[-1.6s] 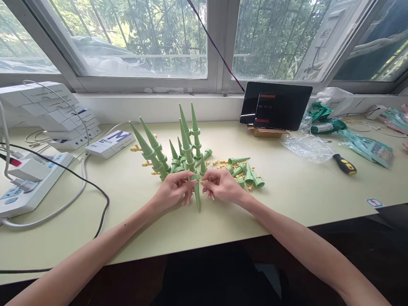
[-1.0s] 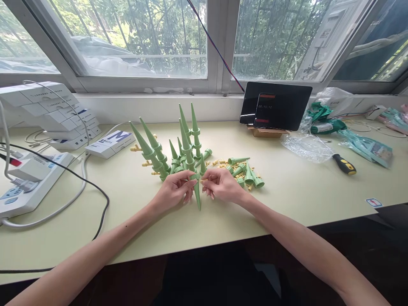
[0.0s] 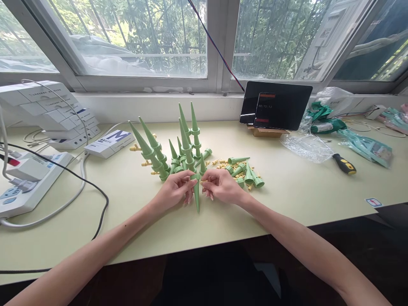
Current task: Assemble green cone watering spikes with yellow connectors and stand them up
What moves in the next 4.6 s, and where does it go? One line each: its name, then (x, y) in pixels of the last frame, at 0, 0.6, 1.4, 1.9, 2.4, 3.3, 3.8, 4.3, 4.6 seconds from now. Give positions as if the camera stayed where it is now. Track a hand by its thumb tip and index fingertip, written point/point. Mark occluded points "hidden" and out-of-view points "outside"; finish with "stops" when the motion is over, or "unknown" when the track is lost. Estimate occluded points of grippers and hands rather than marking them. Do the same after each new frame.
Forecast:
green cone watering spike: (197, 194) (197, 194) (197, 196) (197, 194) (197, 195) (186, 189) stops

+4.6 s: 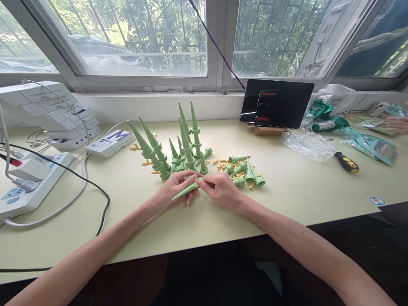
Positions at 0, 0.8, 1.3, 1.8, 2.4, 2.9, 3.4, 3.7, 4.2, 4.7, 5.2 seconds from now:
green cone watering spike: (187, 190) (188, 190) (187, 191) (194, 194) (198, 193) stops
left hand: (199, 177)/(204, 180) (200, 176)/(203, 179) (199, 176)/(203, 178) (199, 179)/(198, 180) (197, 180)/(196, 178) (197, 178)/(195, 178) (194, 175)/(190, 182) (194, 175)/(190, 184) stops
right hand: (198, 181)/(208, 193) (198, 181)/(209, 193) (198, 182)/(208, 192) (201, 183)/(209, 192) (205, 179)/(206, 183) (206, 179)/(205, 185) (210, 172)/(214, 181) (213, 167)/(222, 179) (216, 153)/(213, 157) (216, 162)/(212, 164) (216, 164)/(215, 168)

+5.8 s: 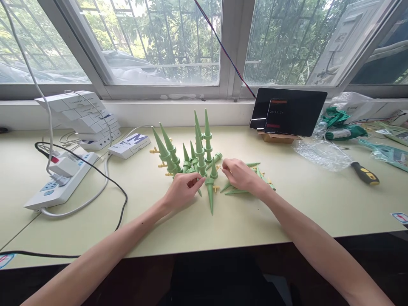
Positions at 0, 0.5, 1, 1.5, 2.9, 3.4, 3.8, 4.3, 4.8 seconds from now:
yellow valve connector: (217, 189) (217, 189) (217, 189) (217, 189) (217, 189) (216, 188) (214, 185) (216, 179) (214, 180)
small yellow valve screw: (222, 169) (207, 178) (209, 180) (208, 182) (209, 175) (210, 174) (213, 173) (215, 169) (216, 168)
left hand: (205, 179)/(202, 186) (205, 180)/(204, 186) (207, 183)/(208, 187) (209, 187)/(207, 191) (208, 182)/(209, 179) (207, 181)/(208, 180) (206, 179)/(206, 179) (207, 179)/(202, 182) (207, 179)/(201, 183)
right hand: (225, 169)/(226, 175) (208, 182)/(209, 184) (211, 181)/(208, 184) (212, 182)/(207, 186) (214, 175)/(210, 176) (214, 175)/(211, 176) (216, 172)/(214, 173) (218, 170)/(214, 170) (219, 169)/(214, 170)

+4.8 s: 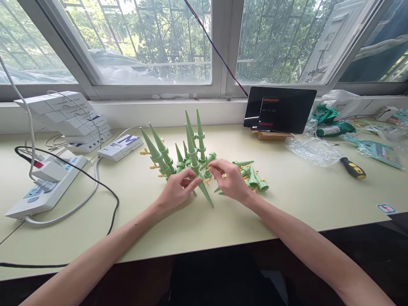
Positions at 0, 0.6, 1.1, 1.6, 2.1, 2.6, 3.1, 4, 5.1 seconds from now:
green cone watering spike: (205, 191) (201, 189) (199, 189) (199, 189) (197, 188) (197, 188) (197, 189) (197, 189) (194, 191)
small yellow valve screw: (209, 168) (209, 170) (210, 172) (206, 175) (205, 177) (204, 176) (204, 177) stops
right hand: (212, 169)/(208, 170) (212, 170)/(210, 175) (211, 174)/(210, 179) (207, 175)/(208, 180) (206, 177)/(205, 179) (205, 178)/(205, 179) (205, 179)/(205, 179) (205, 180)/(205, 181) (202, 181)/(206, 184)

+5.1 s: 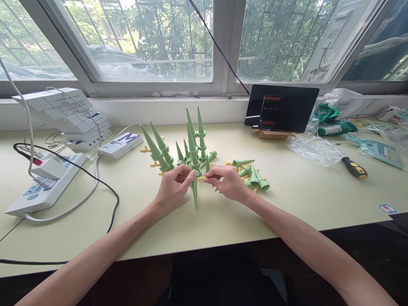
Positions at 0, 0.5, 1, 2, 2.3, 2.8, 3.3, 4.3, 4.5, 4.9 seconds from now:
left hand: (195, 174)/(192, 179) (195, 173)/(192, 179) (196, 173)/(193, 179) (197, 174)/(193, 176) (197, 175)/(193, 177) (197, 175)/(193, 177) (200, 178)/(196, 174) (203, 183)/(198, 173) stops

